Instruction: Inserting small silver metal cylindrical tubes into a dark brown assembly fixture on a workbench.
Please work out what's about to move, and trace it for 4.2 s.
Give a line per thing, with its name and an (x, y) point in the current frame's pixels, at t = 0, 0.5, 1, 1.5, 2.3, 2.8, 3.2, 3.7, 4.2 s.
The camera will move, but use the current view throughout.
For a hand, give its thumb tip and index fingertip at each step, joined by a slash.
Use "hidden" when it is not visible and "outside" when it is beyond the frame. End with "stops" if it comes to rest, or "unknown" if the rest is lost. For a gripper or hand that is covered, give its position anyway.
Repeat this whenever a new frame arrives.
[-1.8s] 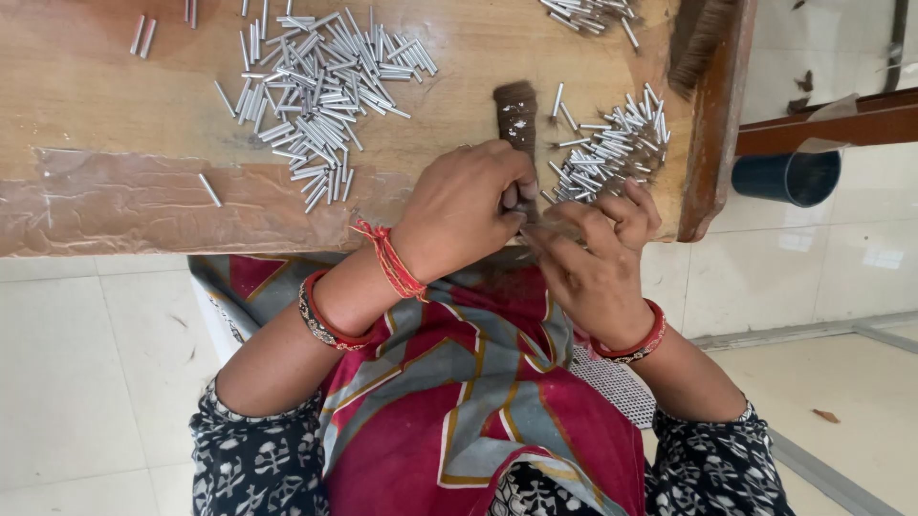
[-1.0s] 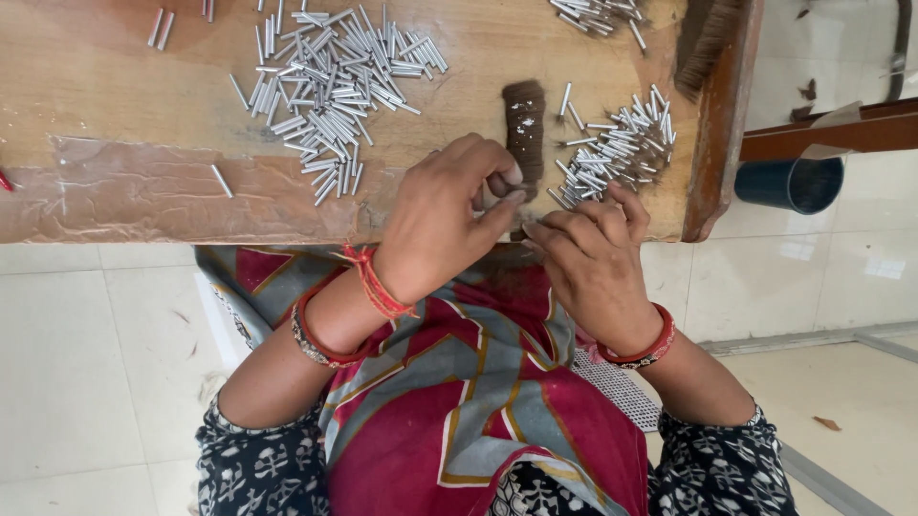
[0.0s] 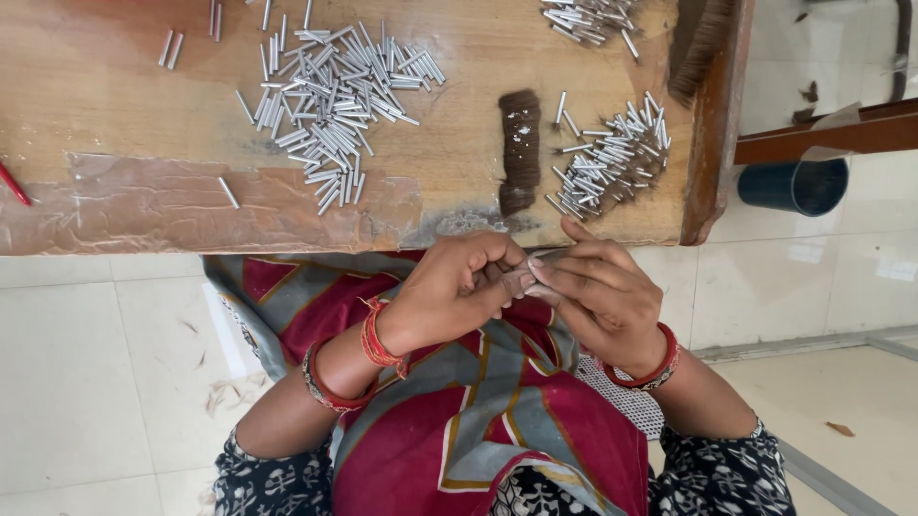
small silver metal tube: hidden hidden (528, 236) (543, 281) (536, 272) (535, 279) (578, 218) hidden hidden
tuft of brown bristles: (528, 272) (538, 269) (547, 263) (552, 278) (539, 264) (536, 269) hidden hidden hidden
left hand: (527, 283)/(524, 281) (425, 145)/(425, 145) (519, 244)/(528, 222) (528, 271)/(526, 263) (519, 265)/(513, 248) (521, 274)/(511, 261) (504, 201)/(508, 180) (515, 220)/(516, 206) (518, 223)/(522, 208)
right hand: (541, 290)/(537, 265) (566, 279)/(552, 264) (567, 273)/(557, 265) (555, 288)/(558, 275) (552, 280)/(546, 258) (549, 287)/(541, 264) (601, 235)/(581, 218) (565, 262)/(534, 245) (542, 257)/(536, 248)

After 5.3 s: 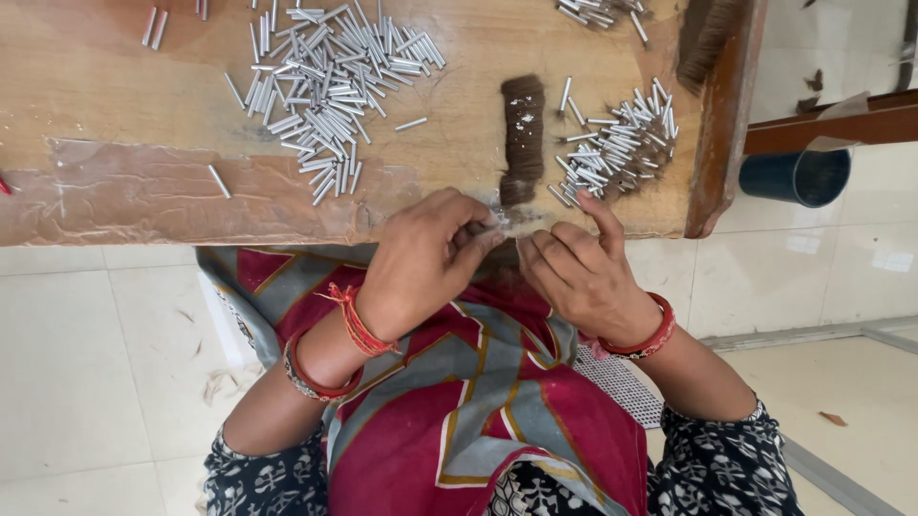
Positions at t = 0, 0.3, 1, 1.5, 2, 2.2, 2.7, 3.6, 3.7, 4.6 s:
small silver metal tube: (412, 123) (412, 123) (412, 123) (507, 199) (544, 278) (545, 278) (541, 263) (543, 277) (544, 280) hidden
tuft of brown bristles: (518, 241) (524, 257) (533, 256) (536, 257) (549, 272) (549, 272) (538, 257) (539, 268) (537, 271) hidden
left hand: (487, 234)/(477, 221) (504, 264)/(507, 260) (500, 258)/(511, 254) (486, 208)/(495, 180) (525, 265)/(523, 250) (524, 267)/(523, 255) (515, 257)/(509, 240) (522, 275)/(512, 264) (520, 278)/(513, 266) (517, 213)/(515, 200)
right hand: (529, 255)/(526, 240) (538, 267)/(532, 258) (560, 276)/(542, 263) (560, 274)/(548, 263) (556, 284)/(560, 272) (553, 286)/(557, 271) (552, 266)/(551, 253) (556, 287)/(548, 264) (556, 291)/(548, 268) (569, 250)/(531, 227)

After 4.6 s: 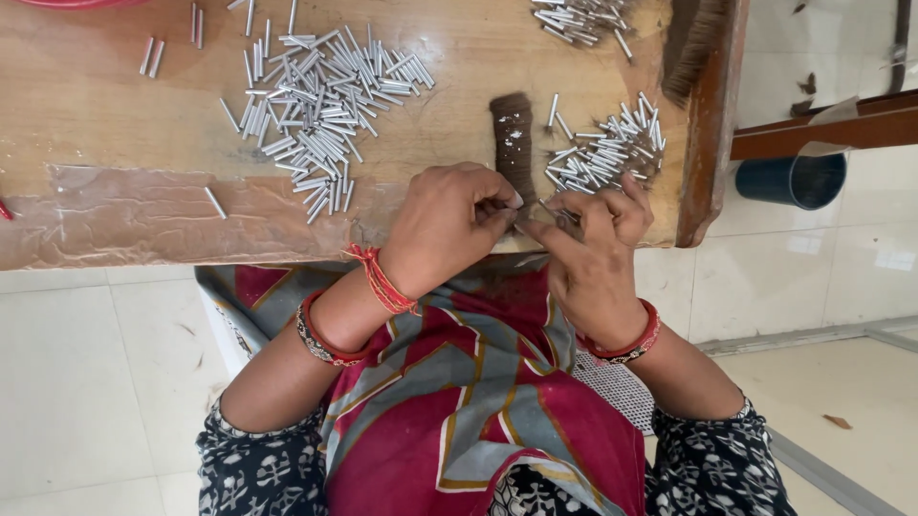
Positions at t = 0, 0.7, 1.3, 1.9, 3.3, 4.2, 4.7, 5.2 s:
tuft of brown bristles: hidden hidden (510, 239) (515, 255) (531, 257) (537, 269) (530, 253) (531, 259)
left hand: (511, 215)/(508, 202) (512, 214)/(512, 195) (506, 205)/(492, 191) (502, 262)/(496, 250) (385, 126)/(401, 98) (513, 266)/(512, 255) (508, 254)/(503, 238) (511, 265)/(505, 245)
right hand: (564, 250)/(526, 228) (535, 240)/(526, 230) (532, 252)/(522, 231) (529, 263)/(527, 256) (558, 266)/(548, 255) (539, 278)/(542, 266) (544, 264)/(539, 247) (546, 279)/(538, 256)

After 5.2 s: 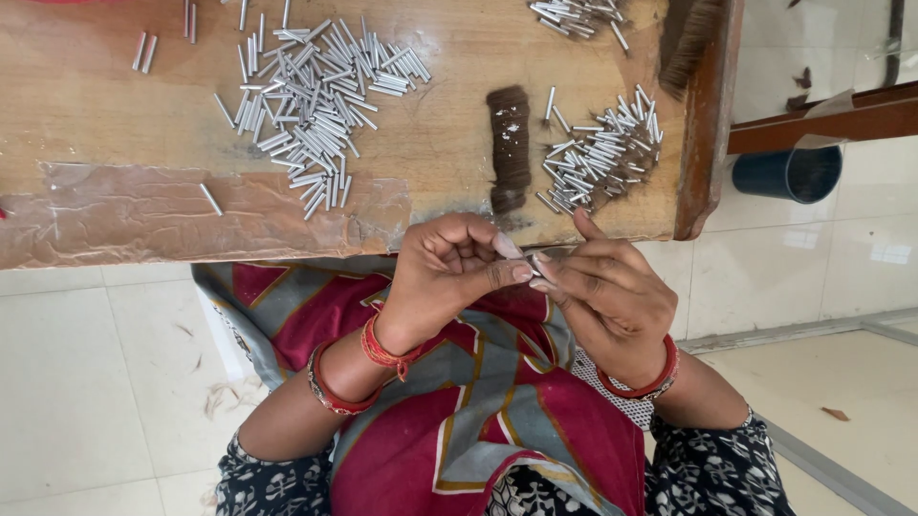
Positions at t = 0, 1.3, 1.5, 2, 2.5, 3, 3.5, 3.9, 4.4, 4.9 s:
tuft of brown bristles: hidden hidden hidden hidden (507, 238) (516, 261) (520, 261) (529, 258) (537, 258) (545, 270)
left hand: (514, 270)/(507, 250) (507, 215)/(508, 192) (514, 221)/(515, 199) (513, 219)/(512, 194) (494, 215)/(475, 200) (502, 270)/(494, 249) (515, 277)/(511, 273) (478, 223)/(477, 218) (412, 118)/(420, 99) (519, 264)/(517, 249)
right hand: (548, 283)/(541, 261) (550, 251)/(528, 236) (538, 246)/(529, 240) (536, 252)/(525, 241) (535, 254)/(520, 236) (533, 271)/(529, 259) (533, 283)/(527, 261) (557, 275)/(542, 261) (559, 272)/(549, 260) (548, 282)/(553, 272)

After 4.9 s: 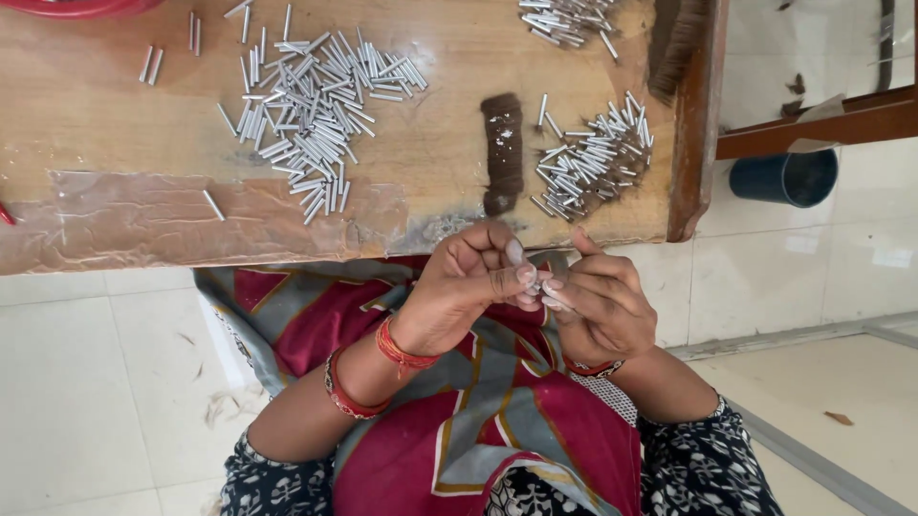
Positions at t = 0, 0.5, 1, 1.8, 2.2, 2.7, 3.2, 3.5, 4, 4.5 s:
tuft of brown bristles: (544, 278) (539, 280) (529, 264) (527, 263) (529, 265) hidden hidden hidden hidden hidden
left hand: (518, 272)/(516, 258) (515, 273)/(511, 259) (511, 270)/(503, 255) (512, 270)/(504, 260) (513, 268)/(502, 261) (500, 212)/(504, 201) (508, 223)/(506, 203) (504, 217)/(506, 206) (509, 213)/(510, 193) (478, 237)/(464, 223)
right hand: (547, 289)/(551, 280) (540, 289)/(541, 273) (545, 279)/(537, 258) (549, 284)/(534, 260) (550, 279)/(535, 262) (558, 254)/(524, 240) (532, 250)/(522, 240) (532, 248)/(519, 237) (529, 258)/(523, 245) (520, 262)/(515, 248)

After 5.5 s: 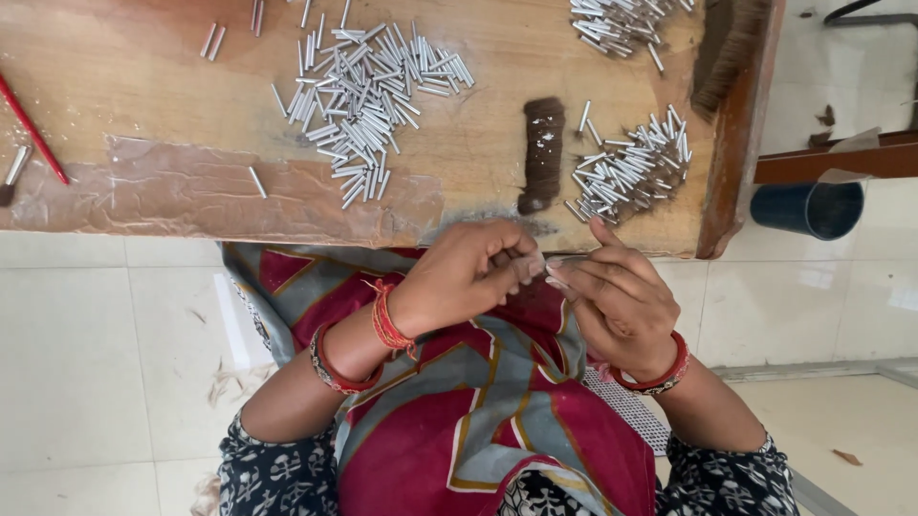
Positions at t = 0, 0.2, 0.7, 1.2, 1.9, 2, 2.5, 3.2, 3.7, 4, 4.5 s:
small silver metal tube: (433, 90) (463, 129) (548, 239) (551, 277) (538, 271) (543, 274) (553, 278) (553, 279) (548, 290) (554, 259) (586, 225)
left hand: (526, 267)/(529, 259) (452, 132)/(455, 127) (537, 253)/(549, 234) (533, 265)/(532, 253) (533, 249)/(530, 240) (536, 251)/(535, 243) (546, 267)/(537, 260) (541, 265)/(534, 258) (540, 274)/(527, 270) (532, 257)/(523, 246) (527, 229)/(531, 217)
right hand: (572, 282)/(555, 265) (569, 275)/(563, 261) (571, 278)/(568, 268) (560, 285)/(565, 272) (551, 268)/(551, 255) (555, 269)/(552, 253) (576, 280)/(568, 258) (565, 282)/(559, 266) (569, 291)/(557, 270) (580, 271)/(573, 254) (589, 259)/(549, 237)

